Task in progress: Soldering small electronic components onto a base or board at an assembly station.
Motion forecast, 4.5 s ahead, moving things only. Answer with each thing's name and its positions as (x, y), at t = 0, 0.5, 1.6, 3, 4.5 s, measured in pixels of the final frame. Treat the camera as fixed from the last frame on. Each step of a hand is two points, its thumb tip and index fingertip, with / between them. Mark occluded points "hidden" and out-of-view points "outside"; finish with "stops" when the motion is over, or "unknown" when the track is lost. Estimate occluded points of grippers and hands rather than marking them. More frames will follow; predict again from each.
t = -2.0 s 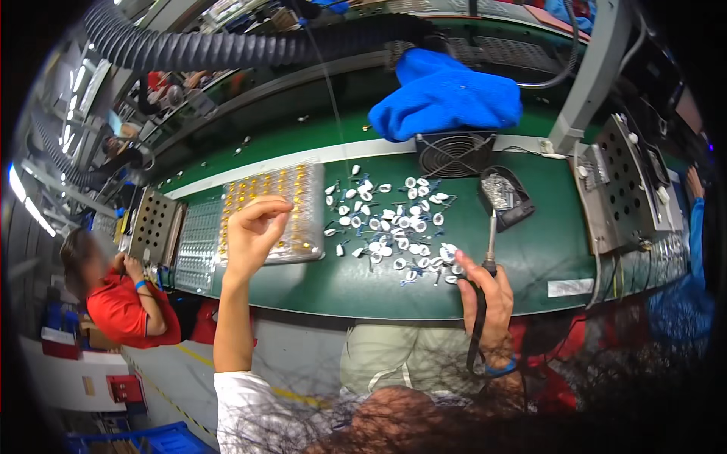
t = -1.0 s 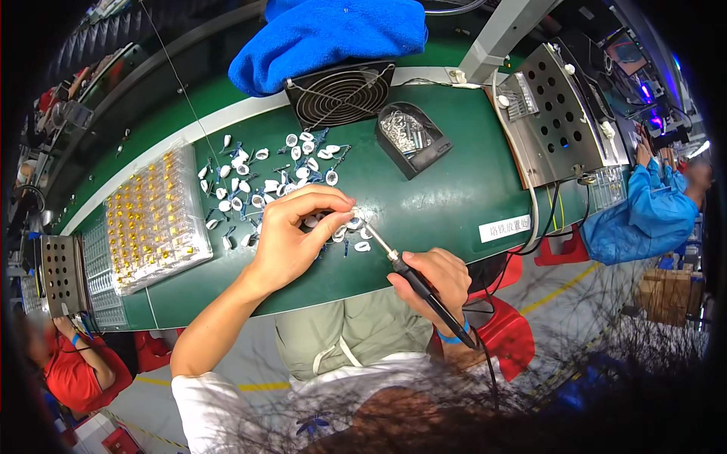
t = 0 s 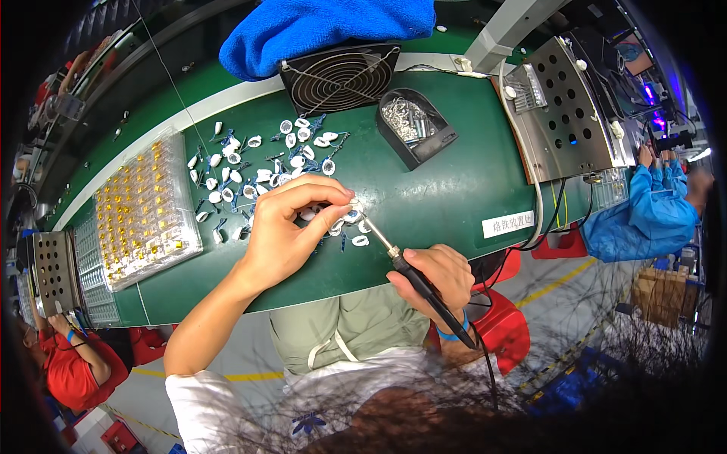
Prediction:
black-handled soldering iron: (411, 276) (412, 274) (410, 272) (420, 215) (409, 228)
white earbud shell with blue board: (352, 213) (352, 213) (354, 213) (158, 93) hidden
left hand: (341, 209)/(344, 202) (340, 217)/(346, 186) (339, 212)/(348, 183) (140, 108)/(143, 96) (154, 234)/(152, 222)
right hand: (386, 273)/(408, 251) (390, 275)/(411, 254) (385, 275)/(407, 252) (394, 232)/(411, 205) (377, 234)/(378, 215)

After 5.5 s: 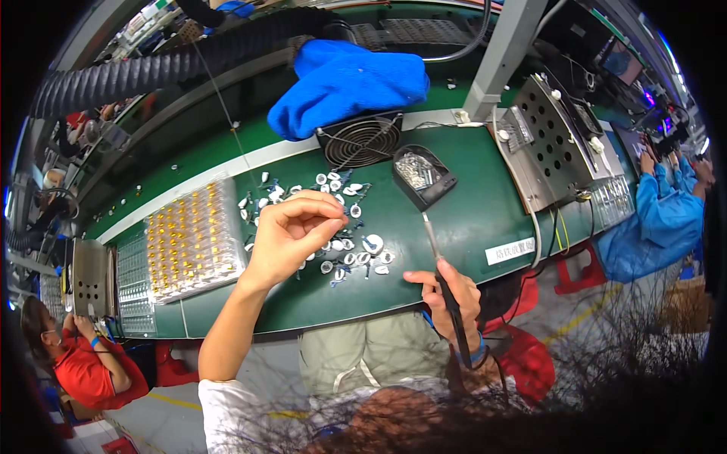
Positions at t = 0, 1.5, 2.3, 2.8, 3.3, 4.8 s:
black-handled soldering iron: (444, 284) hidden (428, 295) (420, 297) stops
small gold component: (345, 217) (371, 243) (370, 243) (370, 243) hidden (370, 244)
left hand: (333, 225)/(338, 215) (361, 245)/(367, 239) stops

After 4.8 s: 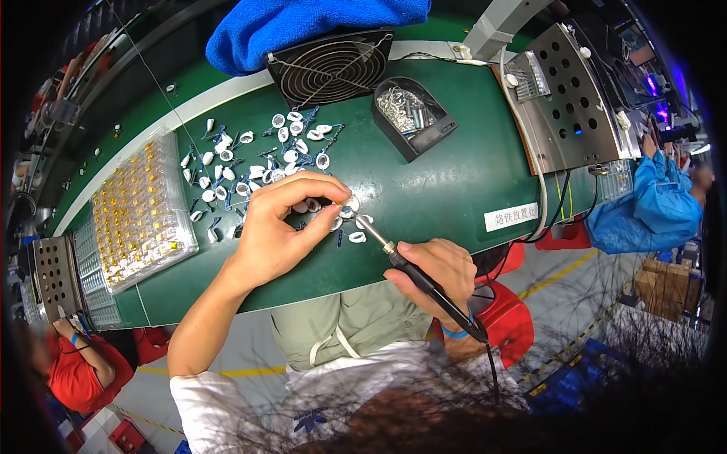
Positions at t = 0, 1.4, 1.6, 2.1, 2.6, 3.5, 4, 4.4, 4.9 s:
black-handled soldering iron: (406, 268) (445, 183) (438, 197) (444, 202) (426, 231) (395, 211) (409, 218) stops
small gold component: (343, 203) (214, 198) (188, 160) (152, 95) (152, 95) (152, 95) (152, 95) (152, 95) hidden
white earbud shell with blue board: (348, 210) (217, 189) (189, 147) (158, 88) (158, 88) (158, 88) (158, 88) (158, 88) hidden
left hand: (331, 210)/(340, 197) (210, 196)/(211, 186) (142, 124)/(143, 112) (211, 69)/(216, 67) (248, 198)/(245, 187) (143, 156)/(140, 146) (139, 128)/(138, 127) (150, 163)/(150, 159) (170, 253)/(174, 237)
right hand: (382, 274)/(401, 247) (422, 197)/(432, 160) (408, 215)/(414, 184) (422, 220)/(429, 191) (397, 233)/(400, 224) (367, 229)/(364, 217) (372, 230)/(376, 218) (375, 228)/(379, 219) (378, 225)/(379, 214)

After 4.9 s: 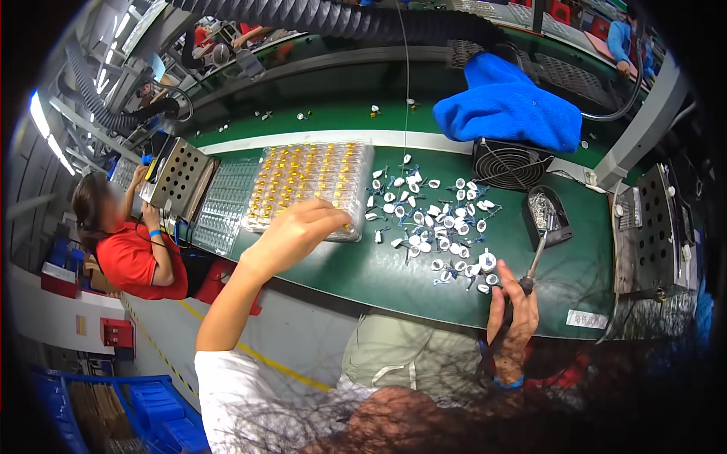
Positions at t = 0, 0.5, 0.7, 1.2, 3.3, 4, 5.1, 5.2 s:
black-handled soldering iron: (524, 289) (522, 292) (532, 307) (535, 329) (498, 330) (510, 330) (502, 327) (502, 327)
small gold component: (348, 226) (382, 210) (439, 200) (467, 216) (484, 260) stops
left hand: (331, 229)/(345, 220) (373, 218)/(382, 208) (429, 203)/(439, 193) (461, 222)/(469, 212) (475, 263)/(482, 255) (475, 264)/(487, 261) (475, 262)/(485, 255) (475, 262)/(486, 254)
right hand: (496, 287)/(503, 278) (496, 291)/(506, 280) (505, 303)/(524, 289) (507, 328)/(530, 312) (481, 324)/(507, 308) (490, 327)/(515, 316) (485, 322)/(509, 308) (483, 324)/(508, 310)

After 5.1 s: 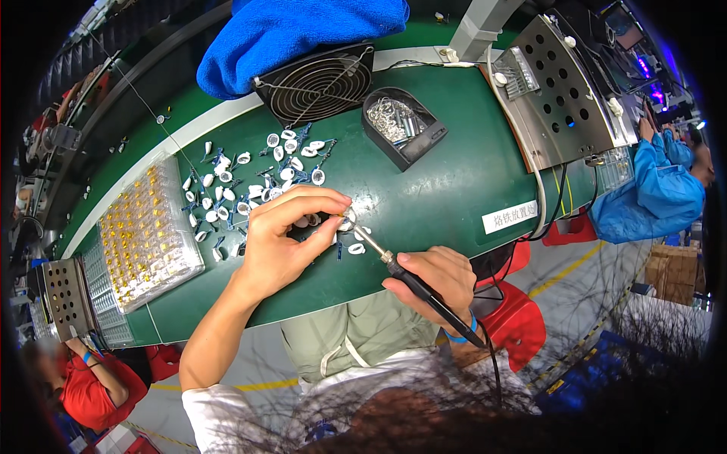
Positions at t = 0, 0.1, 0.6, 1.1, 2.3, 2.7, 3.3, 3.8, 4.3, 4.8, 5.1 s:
black-handled soldering iron: (406, 278) (406, 278) (408, 279) (408, 279) (428, 213) (432, 224) (395, 233) (382, 232) (397, 223) (419, 253) (426, 282)
small gold component: hidden hidden hidden hidden hidden hidden hidden hidden hidden (280, 194) (333, 206)
white earbud shell with blue board: (345, 221) (345, 221) (345, 221) (345, 221) (134, 130) hidden hidden hidden hidden hidden hidden
right hand: (384, 279)/(402, 256) (383, 282)/(402, 257) (383, 285)/(403, 257) (384, 284)/(403, 257) (409, 230)/(413, 205) (408, 235)/(415, 213) (369, 243)/(370, 234) (365, 246)/(354, 234) (367, 240)/(367, 230) (392, 265)/(403, 234) (404, 292)/(420, 253)

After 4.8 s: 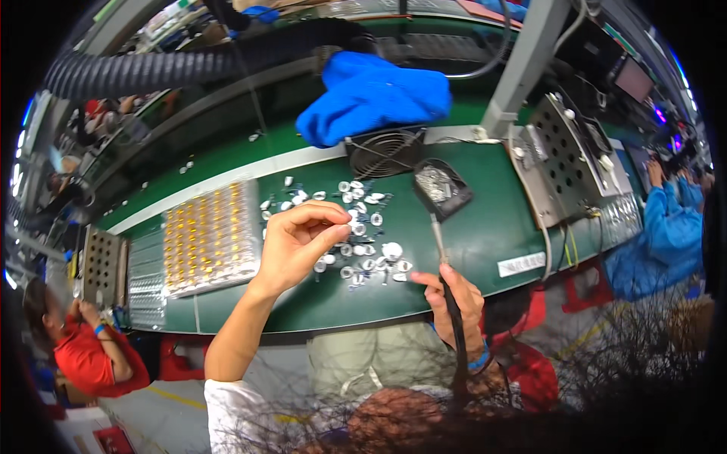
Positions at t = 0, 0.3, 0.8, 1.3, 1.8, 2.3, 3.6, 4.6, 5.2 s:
black-handled soldering iron: (446, 281) (450, 305) (440, 306) (434, 308) (436, 308) (442, 308) (436, 310) (468, 245) (447, 254)
small gold component: (349, 225) (385, 242) (390, 256) (391, 256) (390, 257) (385, 254) (389, 256) (391, 257) hidden
white earbud shell with blue board: (392, 251) (392, 251) (392, 251) (392, 251) (392, 251) (392, 251) (392, 251) (395, 257) (260, 157)
left hand: (340, 234)/(342, 222) (378, 247)/(382, 238) (381, 260)/(389, 250) (382, 261)/(389, 249) (383, 261)/(389, 250) (379, 261)/(388, 249) (380, 259)/(387, 250) (382, 262)/(388, 254) (247, 147)/(246, 140)
right hand: (425, 291)/(436, 263) (432, 312)/(447, 283) (423, 306)/(438, 288) (414, 308)/(431, 288) (415, 311)/(432, 289) (422, 312)/(440, 292) (414, 314)/(434, 291) (449, 259)/(459, 230) (426, 271)/(435, 246)

